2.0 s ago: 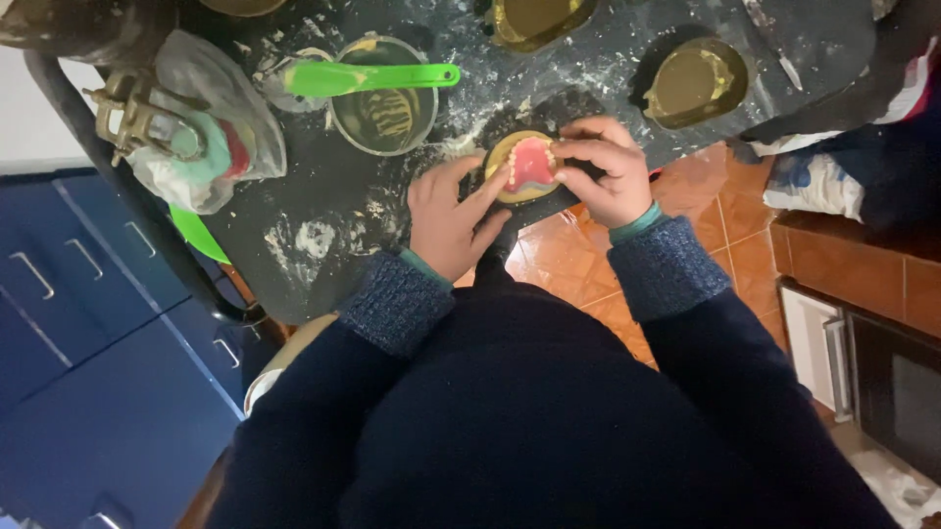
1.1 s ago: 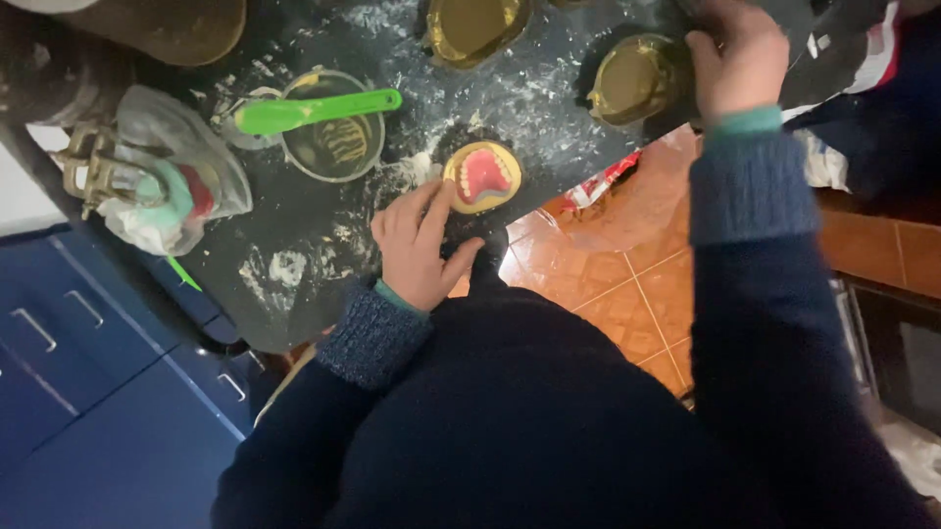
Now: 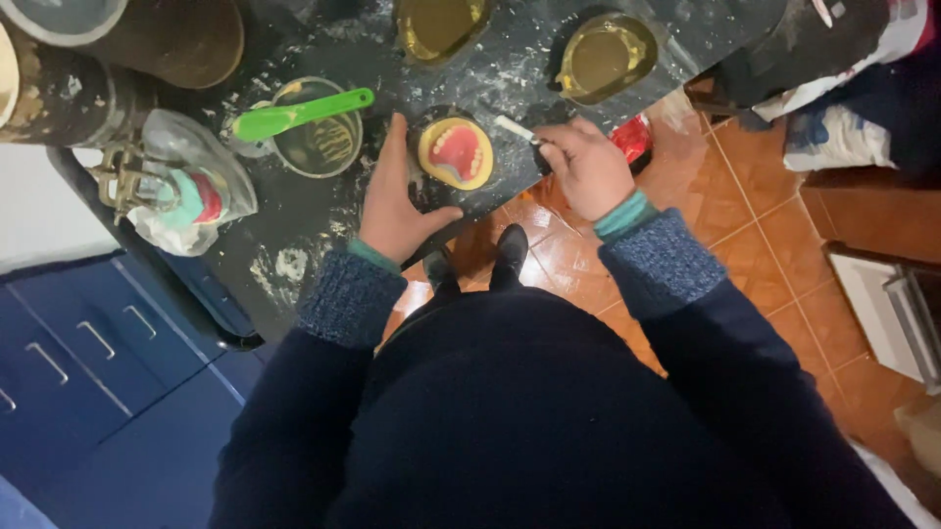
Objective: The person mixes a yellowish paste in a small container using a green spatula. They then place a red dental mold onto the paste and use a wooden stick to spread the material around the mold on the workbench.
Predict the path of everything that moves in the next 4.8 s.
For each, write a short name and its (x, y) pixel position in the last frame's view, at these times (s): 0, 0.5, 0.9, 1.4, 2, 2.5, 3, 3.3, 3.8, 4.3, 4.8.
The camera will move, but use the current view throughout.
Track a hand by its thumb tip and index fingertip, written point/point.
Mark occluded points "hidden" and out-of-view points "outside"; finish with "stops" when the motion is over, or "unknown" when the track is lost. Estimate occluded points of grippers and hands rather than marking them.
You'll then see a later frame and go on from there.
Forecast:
pink denture mold in a flask with yellow plaster: (456, 151) (449, 160) (438, 159) (430, 152) (361, 167) (361, 167) (438, 141) (450, 139) (447, 136) (457, 135) (458, 135)
thin metal dental spatula: (526, 134) (499, 145) (490, 160) (487, 176) (490, 110) (493, 52) (508, 157) (542, 115) (512, 113) (494, 128) (498, 115)
green plastic spatula: (301, 113) (301, 113) (301, 113) (301, 113) (305, 98) (284, 103) stops
clear plastic mixing cup: (318, 131) (318, 131) (318, 131) (318, 131) (312, 132) (300, 120) stops
left hand: (458, 216)/(393, 115) (441, 201)/(427, 100) (446, 199)/(411, 104) (459, 192)/(406, 108) (355, 152)/(270, 40) (407, 218)/(345, 128) (460, 198)/(395, 67) (458, 188)/(413, 84) (435, 199)/(407, 110) (453, 214)/(446, 155) (449, 212)/(444, 155)
right hand: (543, 154)/(537, 134) (519, 162)/(508, 142) (523, 177)/(510, 160) (519, 190)/(506, 174) (370, 157)/(353, 142) (514, 73)/(507, 71) (524, 158)/(513, 164) (548, 121)/(532, 125) (505, 131)/(508, 124) (484, 148)/(483, 119) (491, 138)/(491, 105)

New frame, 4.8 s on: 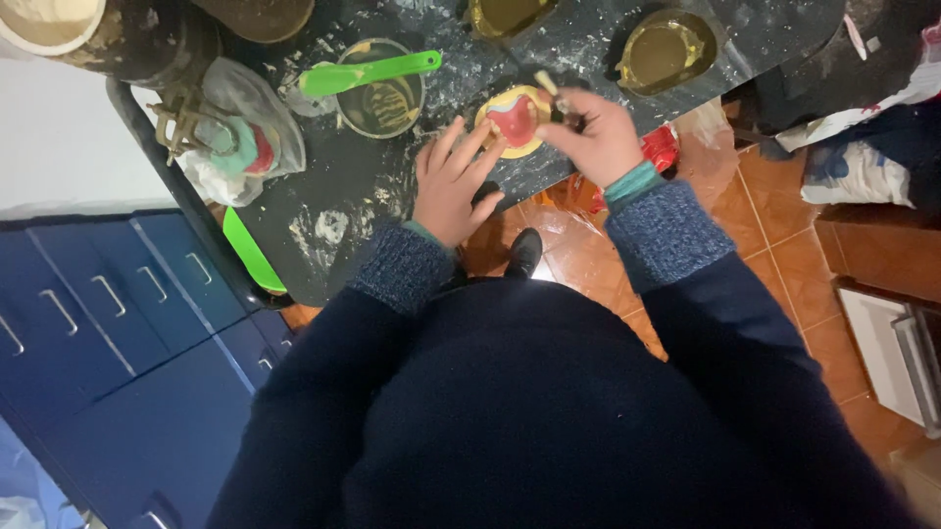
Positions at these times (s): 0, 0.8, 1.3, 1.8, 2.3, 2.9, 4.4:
pink denture mold in a flask with yellow plaster: (515, 121) (506, 123) (503, 126) (525, 111) (525, 111) (495, 136) (510, 121)
thin metal dental spatula: (560, 101) (549, 112) (541, 150) (495, 147) (453, 111) (531, 113) hidden
green plastic spatula: (369, 72) (369, 72) (369, 72) (369, 72) (406, 70) (351, 86) (391, 81)
clear plastic mixing cup: (379, 91) (379, 91) (379, 91) (379, 91) (400, 95) (358, 106) (384, 114)
left hand: (496, 197)/(500, 139) (490, 195)/(507, 153) (487, 194)/(507, 151) (419, 155)/(352, 49) (412, 127)/(371, 13) (482, 180)/(477, 86) (396, 147)/(350, 30)
right hand: (545, 127)/(546, 96) (574, 126)/(561, 109) (564, 169)/(551, 150) (508, 158)/(498, 147) (480, 125)/(478, 113) (554, 134)/(546, 116) (417, 140)/(413, 120)

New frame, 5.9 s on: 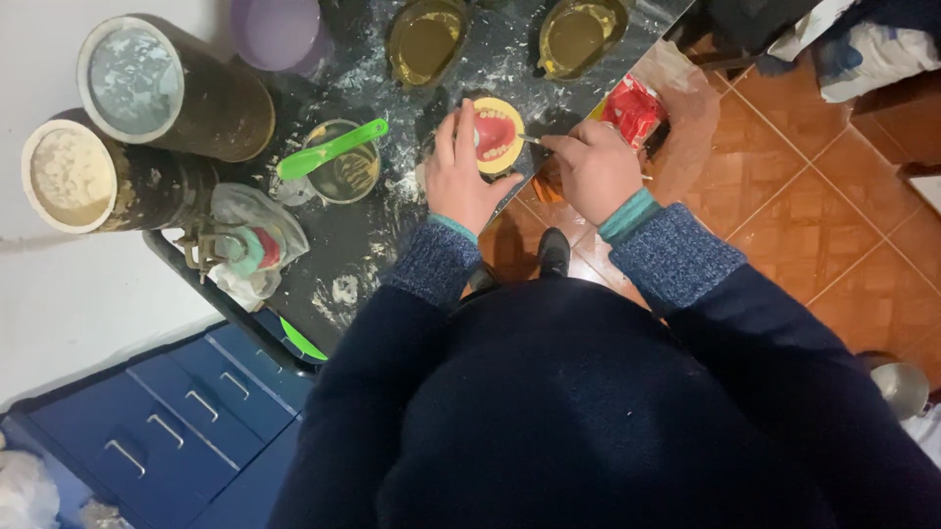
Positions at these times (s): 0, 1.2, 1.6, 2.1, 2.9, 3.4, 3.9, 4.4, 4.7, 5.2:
pink denture mold in a flask with yellow plaster: (494, 135) (489, 116) (489, 116) (488, 132) (488, 142) (489, 137) (494, 133) (497, 124) stops
thin metal dental spatula: (534, 140) hidden (577, 79) (554, 121) (521, 114) (534, 132) (542, 150) (451, 156) (501, 131) (583, 91)
green plastic spatula: (332, 148) (376, 111) (331, 142) (331, 142) (331, 142) (331, 142) (331, 142) (331, 142) (379, 120) (358, 130)
clear plastic mixing cup: (343, 163) (358, 150) (350, 153) (338, 157) (338, 157) (338, 157) (338, 157) (338, 157) (364, 159) (367, 146)
left hand: (517, 181)/(463, 102) (382, 165)/(310, 78) (417, 176)/(354, 101) (498, 203)/(434, 82) (484, 189)/(433, 114) (495, 183)/(435, 108) (505, 184)/(444, 108) (405, 192)/(303, 111) (385, 171)/(318, 88) (482, 190)/(440, 125)
right hand: (560, 156)/(546, 141) (414, 167)/(405, 153) (582, 96)/(571, 106) (559, 117)/(542, 131) (547, 124)/(533, 109) (563, 141)/(549, 130) (568, 166)/(554, 149) (473, 159)/(457, 149) (417, 173)/(405, 159) (571, 110)/(578, 103)

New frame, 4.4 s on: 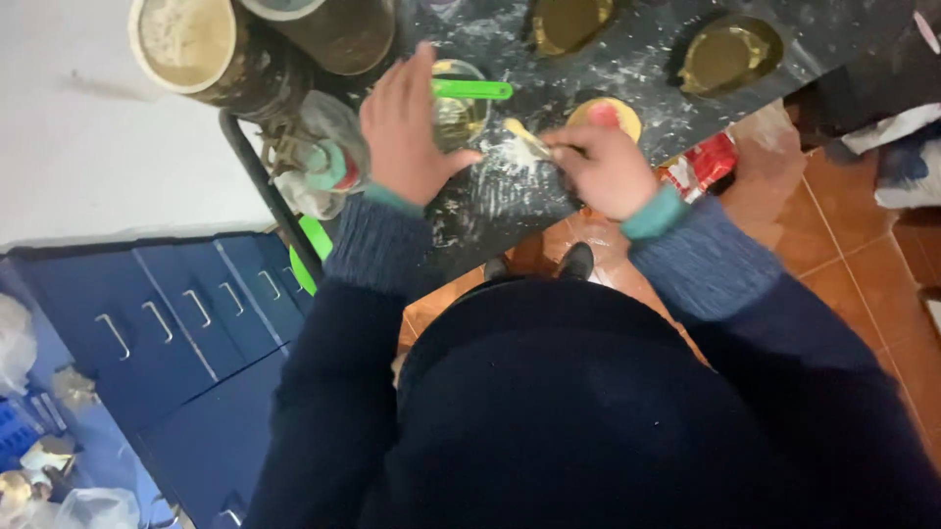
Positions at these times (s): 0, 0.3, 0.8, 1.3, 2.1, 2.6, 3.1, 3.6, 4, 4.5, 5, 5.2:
pink denture mold in a flask with yellow plaster: (604, 118) (604, 118) (604, 118) (614, 131) (619, 131) (621, 130) (620, 131) (629, 121) (603, 127) stops
thin metal dental spatula: (535, 144) (588, 136) (674, 122) (654, 135) (659, 137) (662, 134) (632, 161) (633, 167) (604, 189) (604, 189) (605, 189) (584, 180)
green plastic spatula: (462, 90) (466, 91) (450, 93) (450, 93) (450, 93) (450, 93) (450, 93) (450, 93) (450, 93) (494, 95) (446, 88) (446, 88)
clear plastic mixing cup: (457, 107) (459, 119) (455, 110) (455, 110) (455, 110) (455, 110) (455, 110) (455, 110) (455, 110) (481, 121) (459, 92) (459, 92)
left hand: (481, 164)/(427, 53) (463, 139)/(441, 37) (552, 185)/(538, 110) (584, 190)/(571, 116) (590, 191)/(584, 126) (590, 194)/(584, 127) (583, 190)/(579, 106) (594, 179)/(597, 94) (523, 199)/(505, 118) (482, 146)/(474, 45) (507, 191)/(469, 98) (524, 223)/(505, 149)
right hand: (556, 153)/(542, 139) (500, 149)/(492, 133) (657, 137)/(664, 132) (634, 149)/(638, 128) (635, 147)/(637, 130) (643, 143)/(647, 122) (651, 181)/(648, 166) (647, 188)/(645, 173) (620, 193)/(613, 185) (520, 151)/(513, 136) (616, 198)/(617, 179) (596, 203)/(597, 183)

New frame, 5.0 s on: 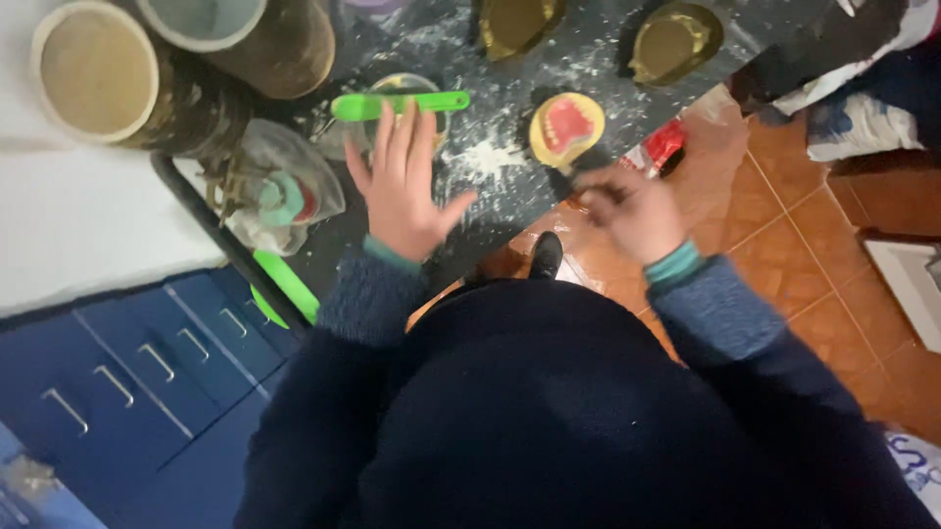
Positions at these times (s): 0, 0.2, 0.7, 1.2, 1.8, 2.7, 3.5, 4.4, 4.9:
thin metal dental spatula: (575, 187) (552, 180) (583, 179) (597, 170) (612, 134) (437, 126) (585, 46) (586, 110) (599, 138)
clear plastic mixing cup: (409, 97) (409, 97) (409, 97) (409, 97) (409, 97) (411, 135) (412, 124) (396, 129) (396, 129)
left hand: (476, 201)/(426, 112) (498, 232)/(470, 160) (503, 238)/(481, 171) (502, 240)/(480, 176) (505, 234)/(479, 174) (438, 130)/(395, 43) (442, 146)/(384, 46) (504, 221)/(464, 147) (500, 222)/(462, 150)
right hand: (586, 195)/(585, 176) (567, 202)/(566, 182) (595, 199)/(594, 182) (612, 184)/(607, 168) (634, 144)/(628, 132) (469, 121)/(471, 118) (598, 69)/(593, 50) (609, 114)/(598, 106) (624, 143)/(613, 134)

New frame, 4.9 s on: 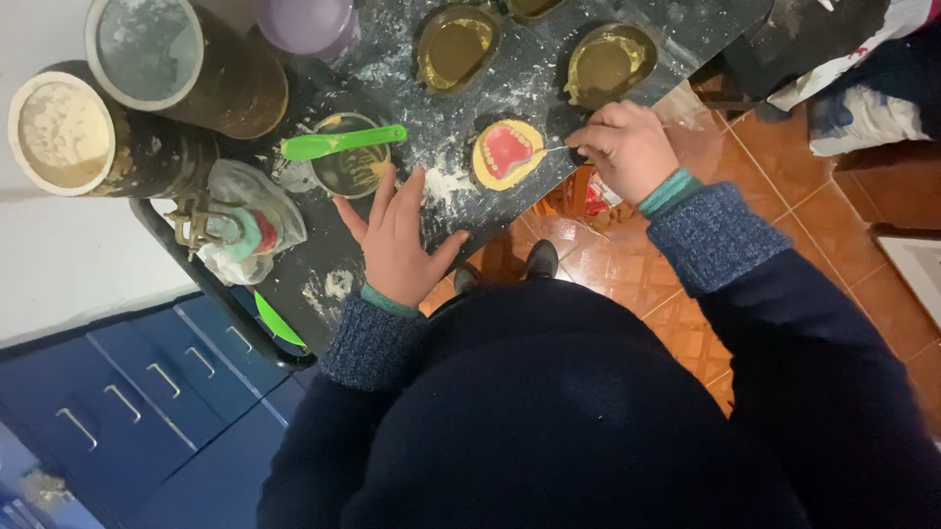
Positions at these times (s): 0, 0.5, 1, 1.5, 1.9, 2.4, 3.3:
pink denture mold in a flask with yellow plaster: (507, 153) (507, 153) (507, 153) (507, 153) (491, 158) (488, 173) (488, 173)
thin metal dental spatula: (560, 148) (509, 181) (406, 157) (600, 144) (561, 151) (507, 100) (520, 141)
green plastic spatula: (343, 141) (343, 141) (371, 132) (335, 150) stops
clear plastic mixing cup: (350, 156) (350, 156) (375, 155) (343, 166) stops
left hand: (462, 237)/(416, 171) (384, 205)/(297, 135) (406, 170)/(346, 83) (489, 208)/(452, 123) (504, 229)/(440, 125) (488, 276)/(419, 181) (477, 220)/(442, 125)
right hand: (585, 153)/(572, 144) (524, 195)/(516, 180) (437, 169)/(437, 163) (601, 143)/(588, 150) (562, 130)/(553, 139) (523, 110)/(521, 108) (541, 140)/(528, 133)

